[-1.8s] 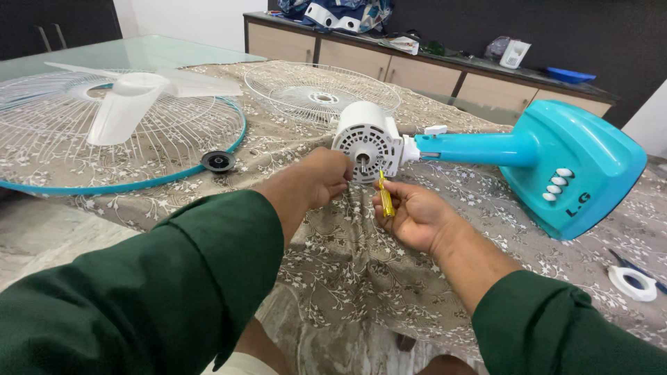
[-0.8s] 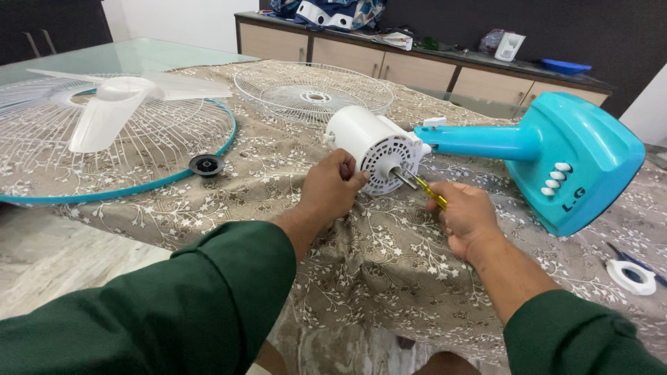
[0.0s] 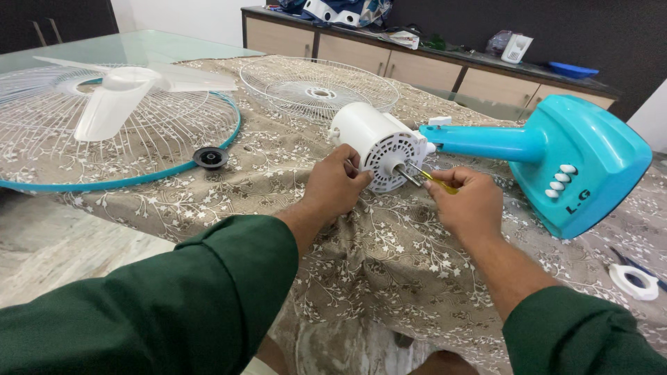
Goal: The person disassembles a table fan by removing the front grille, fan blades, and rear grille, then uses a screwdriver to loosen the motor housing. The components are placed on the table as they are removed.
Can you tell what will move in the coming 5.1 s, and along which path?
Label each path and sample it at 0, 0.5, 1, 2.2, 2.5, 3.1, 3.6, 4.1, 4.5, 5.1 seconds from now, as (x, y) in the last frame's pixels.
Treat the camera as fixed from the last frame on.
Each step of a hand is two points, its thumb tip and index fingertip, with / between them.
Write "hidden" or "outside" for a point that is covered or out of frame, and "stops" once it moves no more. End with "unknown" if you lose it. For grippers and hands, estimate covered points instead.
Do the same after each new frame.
right hand: (430, 185)/(437, 178) (436, 168)/(441, 178) (434, 163)/(433, 178) (422, 175)/(446, 159) (428, 173)/(451, 154) (422, 175)/(447, 159) (423, 182)/(447, 163) (433, 169)/(435, 192) (436, 176)/(447, 176) (430, 181)/(441, 194)

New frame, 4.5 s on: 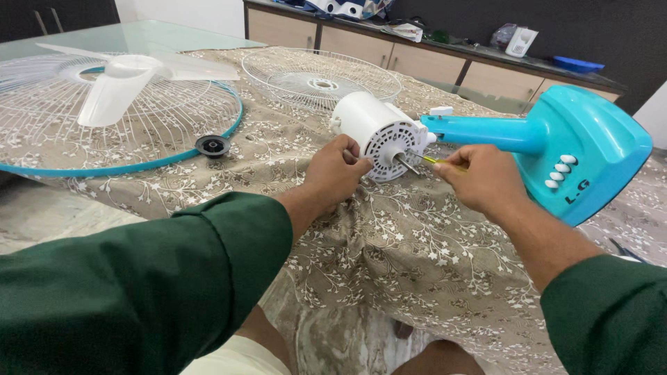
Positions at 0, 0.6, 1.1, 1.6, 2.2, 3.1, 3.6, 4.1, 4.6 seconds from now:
yellow-handled screwdriver: (431, 160) (426, 165) (425, 162) (434, 170) (430, 165) (418, 179) (438, 162) (427, 165) (427, 163)
right hand: (436, 168)/(448, 168) (430, 173)/(442, 186) (423, 164)/(436, 175) (435, 159)/(431, 170) (429, 151)/(428, 171) (413, 189)/(428, 175) (442, 154)/(438, 164) (429, 157)/(425, 165) (428, 158)/(428, 167)

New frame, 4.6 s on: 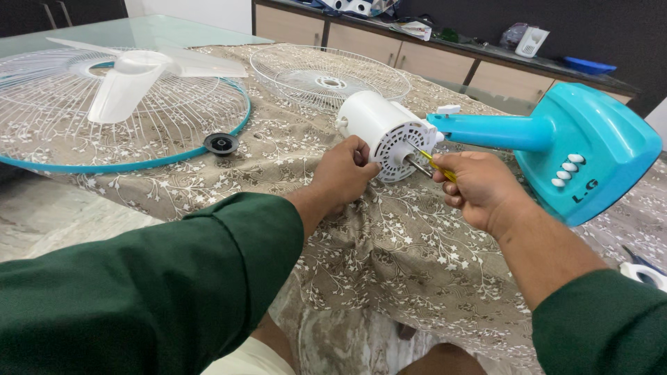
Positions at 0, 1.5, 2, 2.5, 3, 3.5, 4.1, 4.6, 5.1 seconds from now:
yellow-handled screwdriver: (436, 164) (438, 146) (441, 149) (436, 153) (430, 153) (459, 181) (451, 185) stops
left hand: (377, 168)/(365, 162) (376, 171)/(365, 164) (376, 170)/(364, 162) (375, 170)/(363, 163) (374, 169)/(363, 162) (372, 159)/(358, 134) (392, 139)/(389, 136) (393, 127)/(385, 126) (395, 131)/(389, 128)
right hand: (437, 158)/(436, 167) (429, 150)/(446, 147) (428, 152)/(443, 146) (429, 159)/(442, 151) (413, 158)/(447, 143) (455, 186)/(466, 187) (446, 189)/(457, 194) stops

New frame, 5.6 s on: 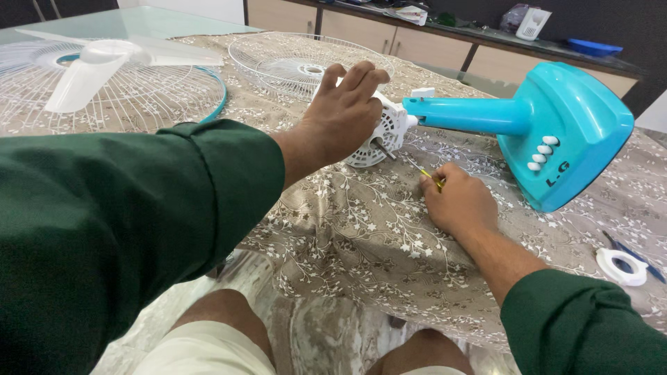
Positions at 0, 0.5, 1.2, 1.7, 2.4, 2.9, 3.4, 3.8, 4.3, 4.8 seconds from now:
yellow-handled screwdriver: (429, 176) (428, 178) (429, 183) (429, 185) (442, 183) (414, 193) (375, 168) (374, 170) (390, 173) (378, 163)
teal table fan body with white motor housing: (370, 126) (368, 128) (357, 122) stops
left hand: (366, 115)/(361, 114) (370, 137)/(365, 128) (253, 141)/(251, 138) (244, 154)/(233, 140) (351, 158)/(321, 114) (349, 152)/(334, 141) (348, 152)/(332, 141) (350, 152)/(334, 143) stops
right hand: (422, 180)/(436, 186) (421, 182)/(435, 185) (407, 198)/(439, 189) (410, 198)/(440, 192) (431, 185)/(448, 185) (418, 204)/(417, 195) (375, 180)/(372, 184) (376, 181)/(376, 182) (390, 160)/(386, 174) (382, 171)/(390, 176)

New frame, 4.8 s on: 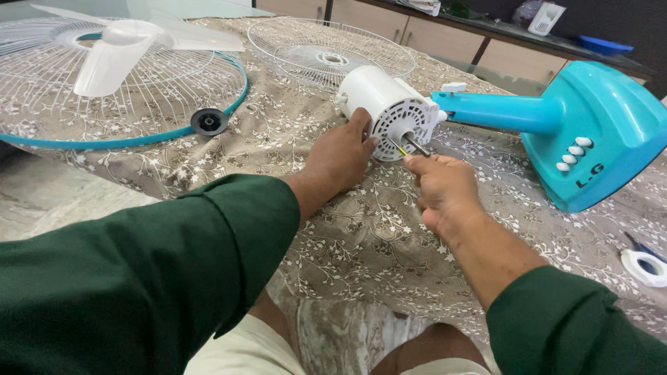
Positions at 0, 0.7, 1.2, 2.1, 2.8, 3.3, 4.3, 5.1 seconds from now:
yellow-handled screwdriver: (404, 153) (408, 169) (411, 167) (404, 169) (407, 172) stops
left hand: (376, 140)/(363, 129) (391, 135)/(374, 143) (395, 140)/(395, 148) (406, 147)/(400, 160) (404, 151)/(399, 159) (410, 150)/(400, 162) (404, 148)/(400, 156) (404, 151)/(405, 161)
right hand: (408, 161)/(415, 167) (416, 163)/(409, 167) (426, 151)/(407, 166) (427, 162)/(402, 170) (434, 156)/(405, 171) (418, 169)/(402, 168) (432, 171)/(412, 163) (427, 172)/(411, 164)

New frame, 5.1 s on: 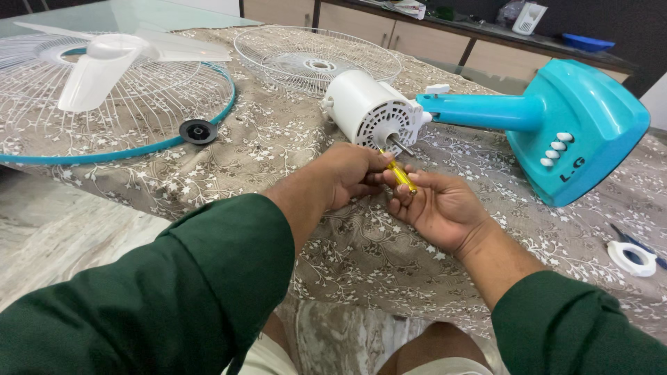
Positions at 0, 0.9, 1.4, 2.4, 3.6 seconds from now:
yellow-handled screwdriver: (398, 172) (397, 171) (393, 176) (390, 174) (453, 159)
left hand: (391, 154)/(393, 163) (388, 149)/(392, 161) (386, 155)/(389, 165) (389, 153)/(388, 163) (374, 151)/(378, 158)
right hand: (415, 173)/(399, 166) (414, 169)/(394, 167) (412, 175)/(392, 173) (403, 165)/(384, 171) (460, 176)/(466, 168)

